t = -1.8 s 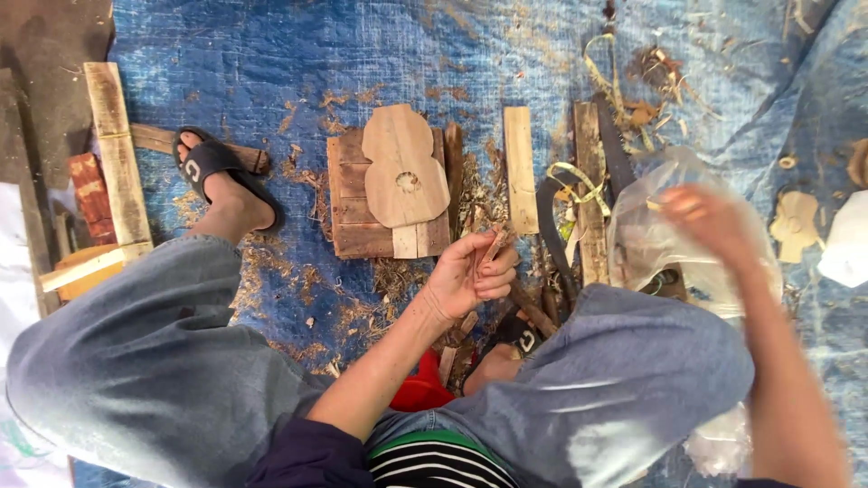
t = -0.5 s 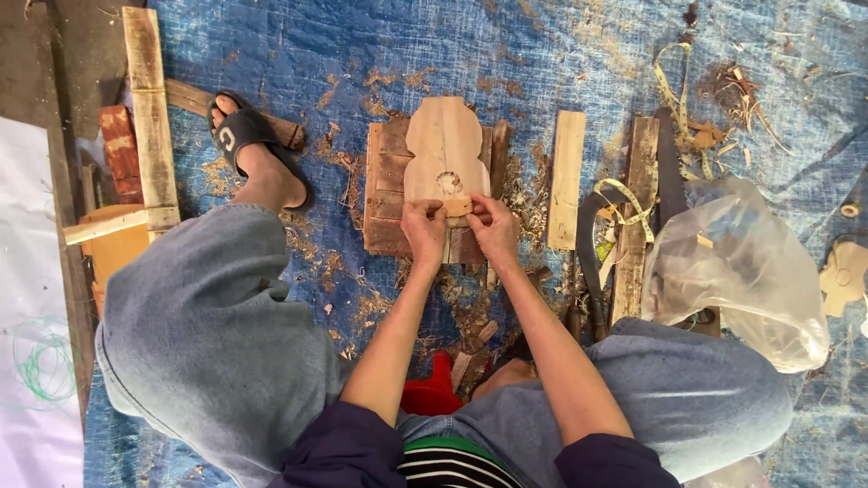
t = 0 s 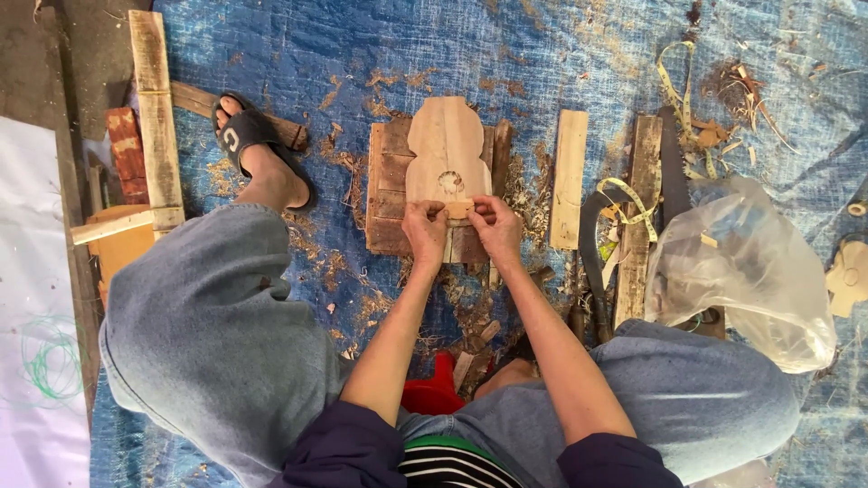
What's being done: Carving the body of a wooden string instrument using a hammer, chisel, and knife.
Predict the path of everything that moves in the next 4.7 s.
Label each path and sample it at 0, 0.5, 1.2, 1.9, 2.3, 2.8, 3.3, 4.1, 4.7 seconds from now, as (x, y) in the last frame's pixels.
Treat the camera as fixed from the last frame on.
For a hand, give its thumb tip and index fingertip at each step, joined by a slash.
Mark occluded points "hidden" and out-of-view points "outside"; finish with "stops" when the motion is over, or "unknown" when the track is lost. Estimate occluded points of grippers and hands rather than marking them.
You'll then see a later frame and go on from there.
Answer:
claw hammer with wooden handle: hidden hidden hidden hidden hidden (555, 325) (571, 289) (514, 259) (523, 240)
left hand: (447, 214)/(444, 209) (448, 212)/(445, 207) (458, 231)/(464, 209) (459, 239)/(467, 209) (459, 242)/(467, 209) (460, 242)/(467, 208) (472, 214)/(471, 216) (474, 205)/(467, 216) (463, 206)/(464, 214)
right hand: (470, 217)/(474, 199) (468, 213)/(471, 198) (470, 211)/(469, 196) (472, 211)/(471, 196) (472, 210)/(471, 195) (536, 318)/(555, 303) (546, 264)/(573, 253) (488, 232)/(506, 220) (499, 220)/(507, 202)

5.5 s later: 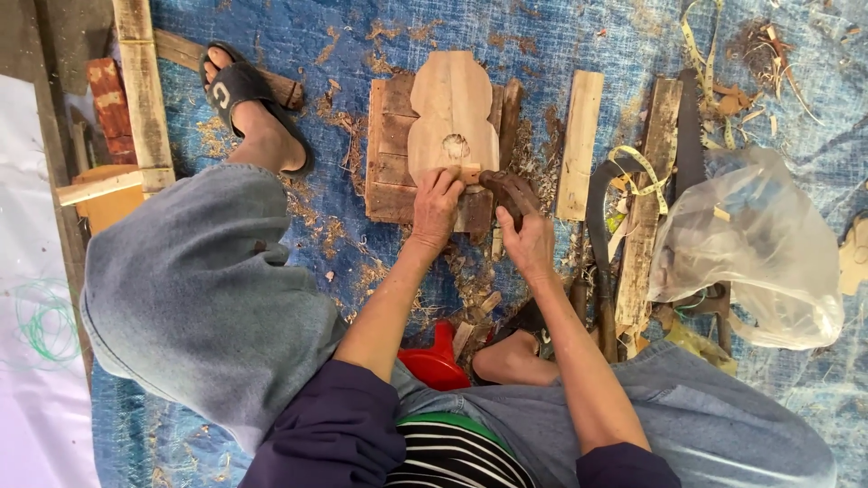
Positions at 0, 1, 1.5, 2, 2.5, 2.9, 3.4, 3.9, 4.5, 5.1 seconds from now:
claw hammer with wooden handle: (522, 222) (500, 218) (553, 211) (516, 222) (528, 257) (539, 253) (518, 262) (525, 260) (509, 221) (512, 212)
left hand: (462, 181)/(462, 189) (459, 178)/(460, 178) (469, 184)/(464, 170) (468, 175)/(464, 174) (456, 186)/(457, 177) (454, 185)/(453, 177) (449, 180)/(450, 176) (448, 185)/(448, 177) stops
right hand: (498, 206)/(506, 189) (479, 204)/(493, 200) (521, 194)/(537, 185) (496, 206)/(512, 187) (512, 193)/(504, 213) (533, 187)/(522, 207) (499, 193)/(492, 212) (514, 194)/(506, 215) (490, 203)/(507, 188) (491, 197)/(508, 181)

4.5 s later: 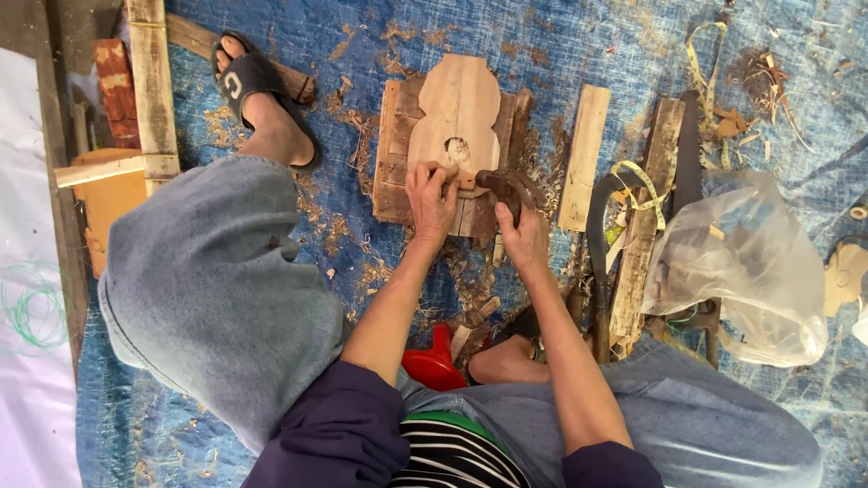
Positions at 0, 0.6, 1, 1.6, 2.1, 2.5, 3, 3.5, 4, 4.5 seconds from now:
small wooden bridge piece: (461, 179) (460, 178) (461, 175) (466, 177) (468, 180) (468, 180) (468, 180) (475, 177) (473, 174) (445, 152)
claw hammer with wooden handle: (517, 221) (520, 212) (552, 215) (550, 231) (537, 267) (547, 264) (548, 272) stops
left hand: (458, 184)/(456, 171) (456, 185)/(454, 171) (466, 185)/(460, 169) (465, 188)/(462, 170) (418, 168)/(397, 150) (430, 169)/(406, 158) (447, 183)/(444, 164) (467, 183)/(457, 177) (477, 186)/(464, 165) (450, 148)/(442, 132)
right hand: (499, 202)/(514, 190) (500, 197)/(516, 183) (532, 196)/(538, 198) (535, 211)/(538, 229) (533, 238)/(528, 253) (540, 245)/(550, 243) (506, 186)/(507, 169) (483, 181)/(491, 175) (494, 172)/(503, 169) (488, 169)/(480, 156)

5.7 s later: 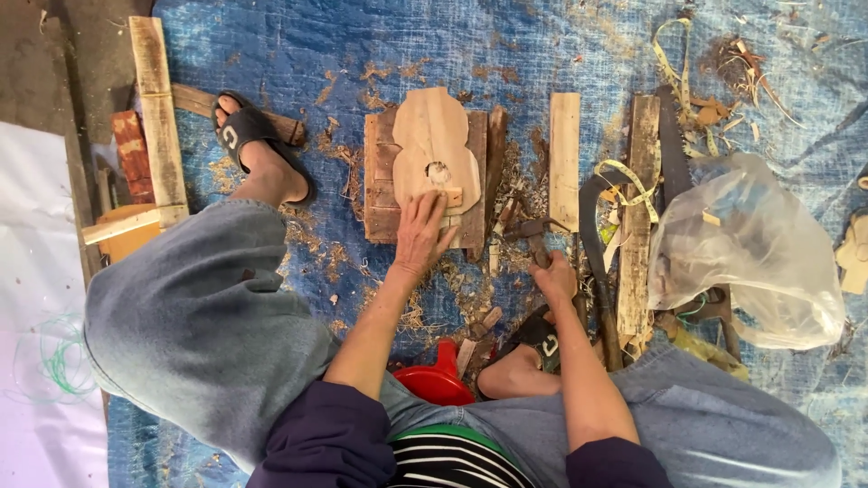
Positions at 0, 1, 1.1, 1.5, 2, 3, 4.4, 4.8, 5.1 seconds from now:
claw hammer with wooden handle: (547, 271) (525, 285) (519, 288) (511, 283) (525, 273) (515, 273) (503, 221) (493, 222) (514, 203)
left hand: (457, 223)/(445, 195) (444, 208)/(445, 202) (444, 208)/(444, 203) (442, 208)/(442, 203) (441, 209)/(440, 210) (431, 204)/(431, 207) (447, 205)/(446, 209) (444, 208)/(447, 204) (444, 207)/(446, 202)
right hand: (533, 263)/(547, 257) (509, 206)/(500, 217) (509, 213)/(503, 224) (498, 210)/(493, 218) (522, 196)/(516, 207) (506, 202)/(500, 211) (492, 212)/(501, 203) (478, 216)/(494, 210) (502, 193)/(520, 189)

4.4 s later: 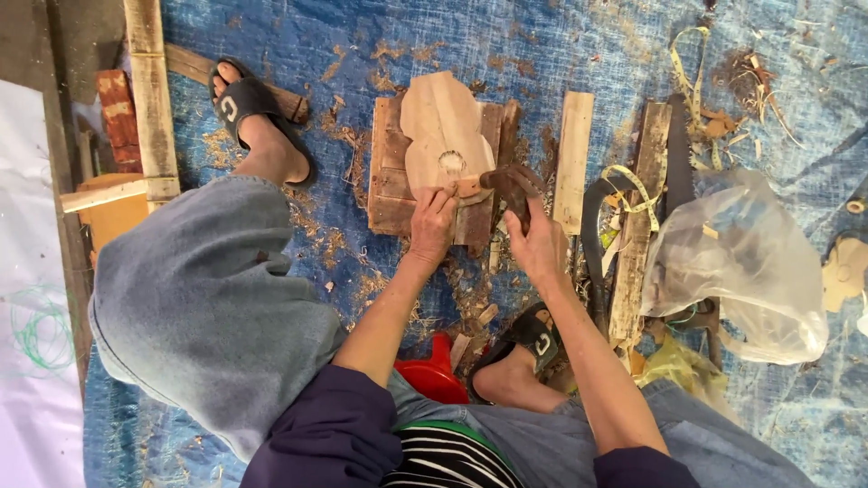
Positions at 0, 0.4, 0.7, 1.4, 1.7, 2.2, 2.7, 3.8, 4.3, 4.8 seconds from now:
guitar-shaped wooden board with sound hole: (446, 137) (446, 137) (446, 137) (446, 137) (446, 137) (446, 143) (459, 135) (599, 345) (588, 307) (499, 164)
small wooden bridge piece: (464, 187) (460, 188) (462, 185) (465, 185) (459, 189) (463, 194) (470, 170) (557, 388) (545, 308) (507, 212)
claw hammer with wooden handle: (526, 221) (513, 221) (547, 204) (551, 268) (555, 272) (553, 278) (542, 288) (555, 452) stops
left hand: (458, 199)/(457, 202) (455, 201)/(458, 197) (455, 200)/(458, 195) (458, 206)/(464, 191) (459, 205)/(469, 191) (460, 204)/(465, 188) (465, 179)/(465, 163) (535, 401)/(570, 362) (524, 326)/(548, 262) (470, 195)/(463, 143)
right hand: (506, 210)/(515, 202) (491, 213)/(506, 208) (522, 192)/(538, 189) (537, 201)/(529, 211) (537, 203)/(533, 210) (527, 224)/(531, 227) (537, 231)/(557, 219) (598, 209)/(611, 185) (594, 207)/(609, 186) (547, 205)/(563, 188)

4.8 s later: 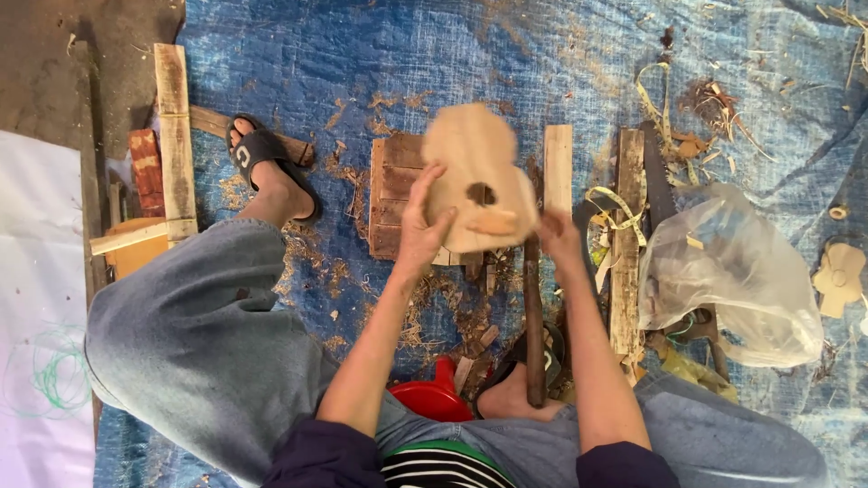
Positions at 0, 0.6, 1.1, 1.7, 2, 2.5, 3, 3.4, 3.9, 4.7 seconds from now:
guitar-shaped wooden board with sound hole: (476, 176) (431, 176) (431, 176) (427, 180) (426, 180) (417, 176) (419, 176) (418, 175) (416, 176) (430, 186)
small wooden bridge piece: (491, 224) (449, 220) (449, 221) (454, 220) (455, 220) (455, 222) (454, 222) (453, 222) (451, 222) hidden
claw hammer with wooden handle: (533, 301) (531, 291) (532, 288) (539, 274) (499, 284) (480, 280) (487, 286) (486, 292) (478, 297) (523, 323)
left hand: (456, 210)/(446, 163) (455, 233)/(446, 212) (459, 232)/(443, 219) (456, 225)/(443, 219) (457, 225)/(442, 220) (459, 222)/(443, 219) (464, 231)/(445, 218) (461, 234)/(446, 213) (456, 229)/(445, 216) (448, 212)/(447, 208)
right hand: (533, 221)/(546, 204) (521, 253)/(526, 254) (527, 243)/(529, 245) (539, 227)/(525, 214) (496, 230)/(492, 225) (476, 223)/(473, 220) (480, 228)/(472, 227) (472, 246)/(469, 243) (464, 259)/(468, 259) (509, 280)/(510, 277)

